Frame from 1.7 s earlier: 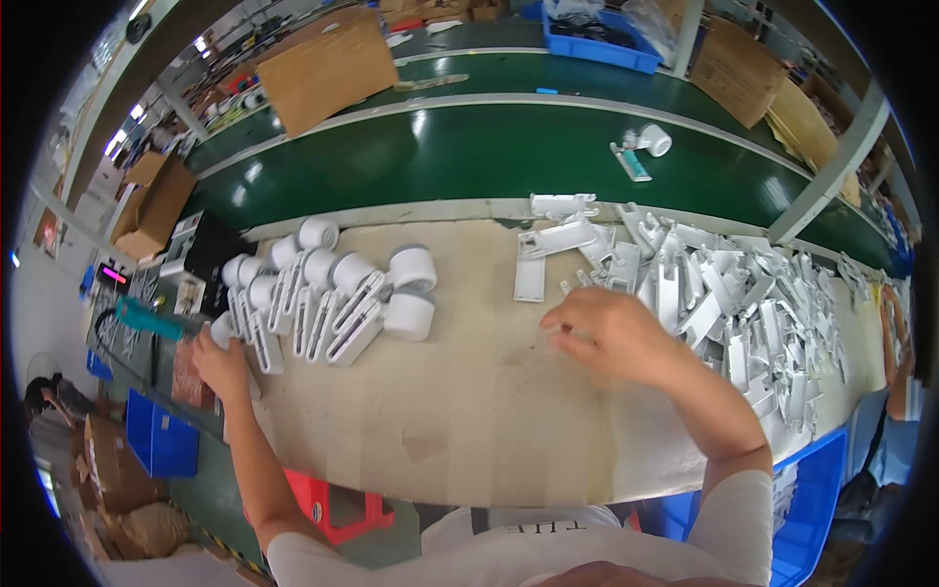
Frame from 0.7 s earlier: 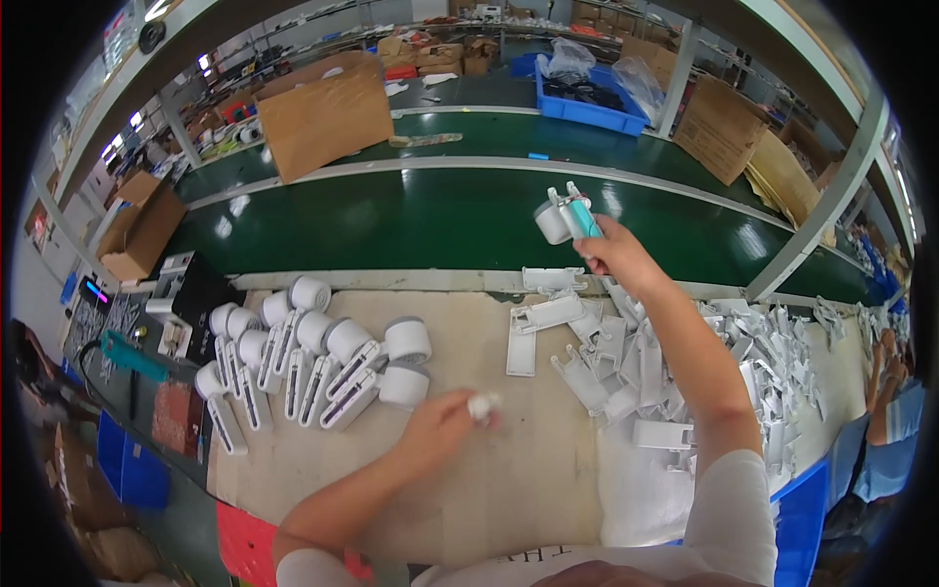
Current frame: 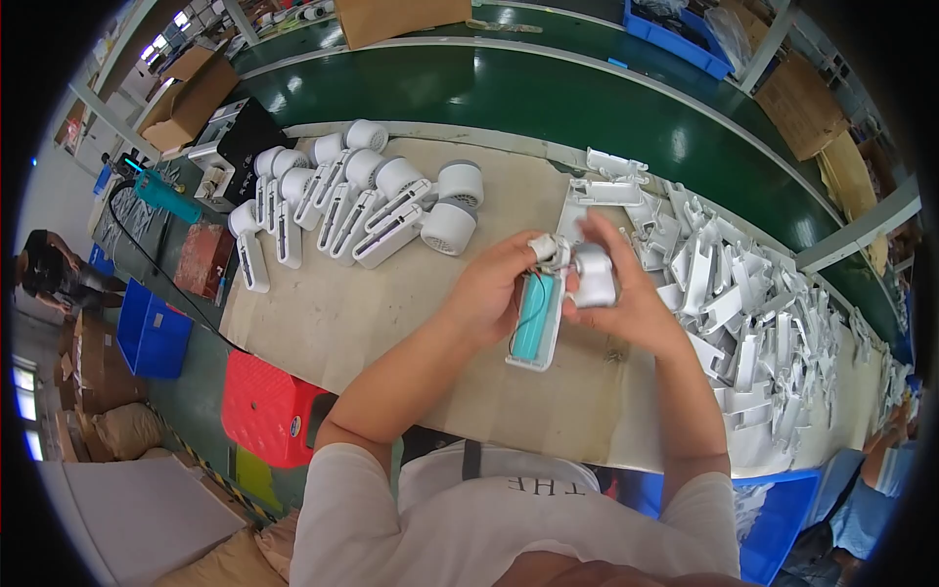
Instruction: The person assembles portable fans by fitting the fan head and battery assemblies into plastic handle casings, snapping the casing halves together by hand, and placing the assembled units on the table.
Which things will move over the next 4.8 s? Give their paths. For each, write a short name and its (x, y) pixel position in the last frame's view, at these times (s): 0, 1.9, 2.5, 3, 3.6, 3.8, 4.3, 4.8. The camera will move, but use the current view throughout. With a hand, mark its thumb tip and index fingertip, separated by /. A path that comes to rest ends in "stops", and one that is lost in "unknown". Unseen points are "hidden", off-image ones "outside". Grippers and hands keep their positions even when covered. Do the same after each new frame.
white portable fan with teal battery: (558, 286) (580, 291) (575, 275) (512, 225) (506, 213) (519, 218) (548, 228) (536, 225)
white plastic handle casing half: (609, 192) (609, 192) (609, 192) (592, 191) (611, 247) (575, 275) (568, 280) (568, 265)
left hand: (536, 239)/(560, 246) (558, 315)/(557, 285) (563, 280)/(572, 277) (516, 222)/(538, 214) (509, 227)/(524, 196) (521, 238)/(528, 201) (533, 261)/(533, 218) (522, 243)/(525, 207)
right hand: (576, 314)/(590, 218) (623, 322)/(612, 260) (620, 237)/(604, 213) (609, 211)/(595, 181) (584, 273)/(593, 219) (566, 299)/(570, 230) (578, 298)/(570, 243) (582, 281)/(584, 210)

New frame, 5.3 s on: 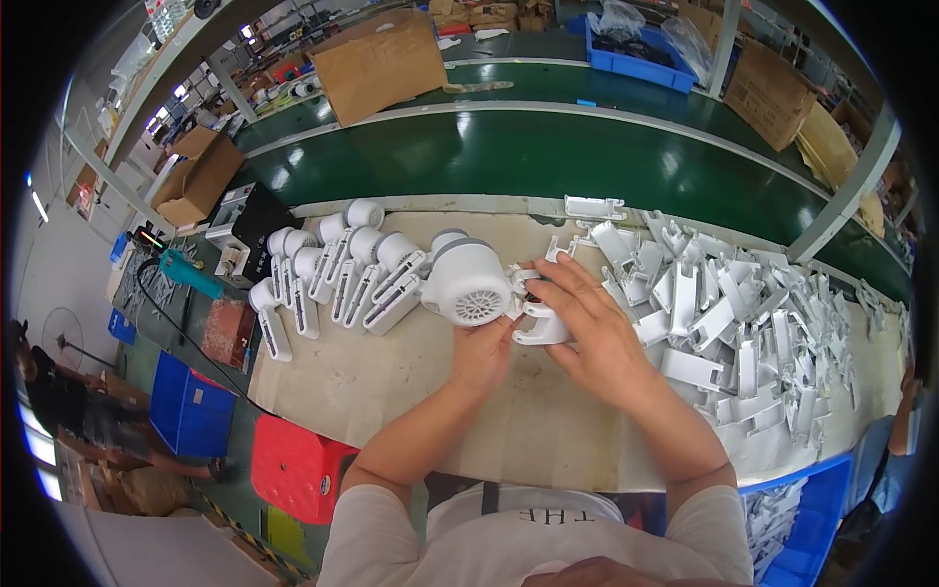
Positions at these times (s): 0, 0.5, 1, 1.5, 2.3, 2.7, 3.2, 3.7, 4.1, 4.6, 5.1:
white portable fan with teal battery: (503, 289) (503, 293) (506, 302) (470, 290) (379, 300) (290, 349) (286, 333) (289, 335) (297, 360) (309, 373) (299, 362)
white plastic handle casing half: (544, 326) (543, 312) (540, 308) (516, 312) (354, 371) (309, 386) (310, 362) (309, 364) (311, 377) (314, 394) (310, 381)
left hand: (508, 310)/(498, 272) (509, 306)/(501, 268) (527, 318)/(509, 280) (469, 304)/(459, 260) (383, 334)/(374, 311) (295, 351)/(281, 344) (283, 330)/(268, 332) (294, 337)/(275, 337) (310, 392)/(297, 374) (327, 409)/(301, 391) (315, 378)/(288, 372)
right hand: (560, 338)/(538, 286) (561, 326)/(547, 265) (552, 327)/(549, 260) (541, 329)/(549, 315) (560, 333)/(554, 320) (553, 342)/(547, 329) (555, 348)/(547, 336) stops

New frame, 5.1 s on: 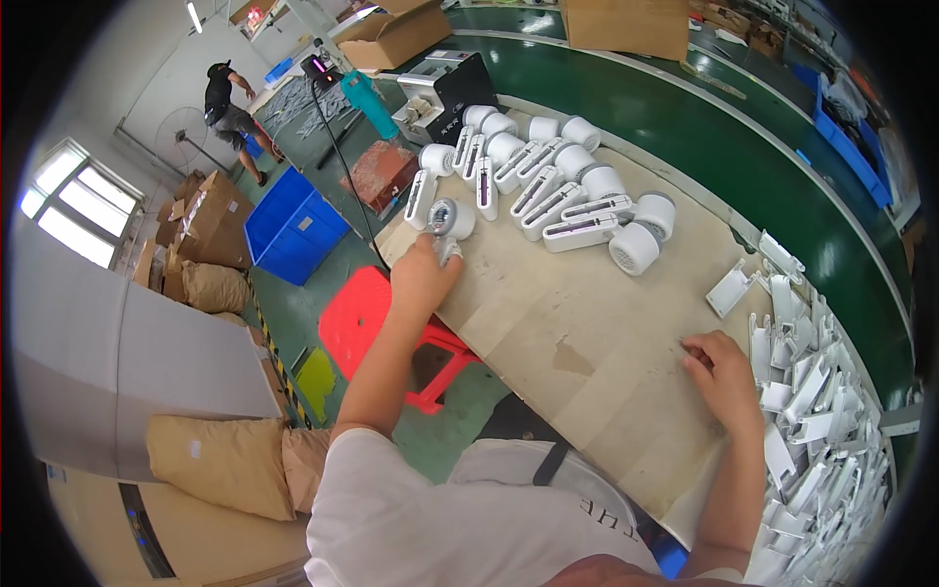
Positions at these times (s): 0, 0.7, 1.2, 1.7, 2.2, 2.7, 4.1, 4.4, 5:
white portable fan with teal battery: (448, 235) (446, 214) (448, 211) (447, 211) (444, 206) (453, 221) (613, 343) stops
white plastic handle casing half: (447, 258) (448, 241) (450, 239) (444, 233) (443, 228) (454, 245) (656, 348) stops
left hand: (454, 257)/(428, 239) (445, 206)/(436, 213) (456, 212)/(439, 213) (451, 260)/(425, 260) (447, 256)/(425, 263) (458, 274)/(435, 285) (632, 361)/(631, 346) (634, 358)/(633, 343) (636, 356)/(631, 337)
right hand: (691, 364)/(692, 347) (693, 362)/(692, 345) (692, 360)/(692, 344) (691, 361)/(692, 345) (690, 360)/(692, 344) (691, 358)/(692, 344) (667, 361)/(673, 331) stops

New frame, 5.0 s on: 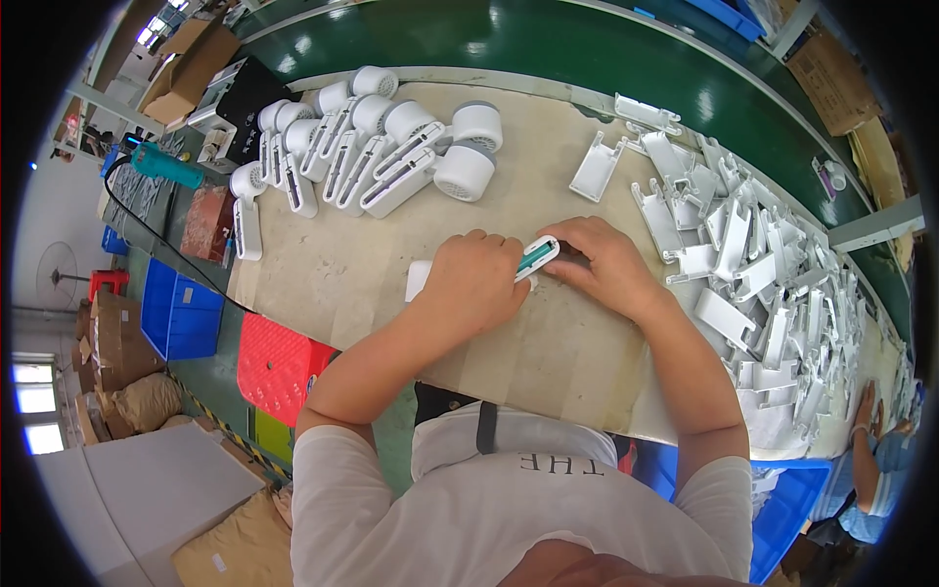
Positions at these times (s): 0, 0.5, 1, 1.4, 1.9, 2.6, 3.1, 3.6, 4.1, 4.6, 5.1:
white portable fan with teal battery: (484, 273) (484, 274) (484, 291) (495, 279) (519, 293) (525, 286) (523, 278) (498, 273) (450, 262) (427, 274) (321, 272)
white plastic handle casing half: (533, 260) (532, 270) (513, 300) (510, 286) (537, 313) (532, 304) (538, 309) (530, 300) (477, 292) (433, 314) hidden
left hand: (518, 283)/(505, 266) (516, 287)/(508, 266) (499, 311)/(517, 281) (489, 304)/(504, 263) (535, 327)/(537, 286) (528, 327)/(524, 271) (538, 320)/(534, 284) (522, 292)/(531, 270) (463, 300)/(483, 293) (429, 316)/(438, 277) (321, 300)/(317, 274)
right hand: (554, 269)/(549, 237) (554, 279)/(548, 249) (529, 322)/(536, 286) (522, 313)/(525, 268) (515, 339)/(510, 295) (524, 336)/(508, 287) (521, 338)/(513, 297) (523, 330)/(506, 279) (545, 294)/(521, 261) (546, 301)/(525, 276) (744, 543)/(742, 576)

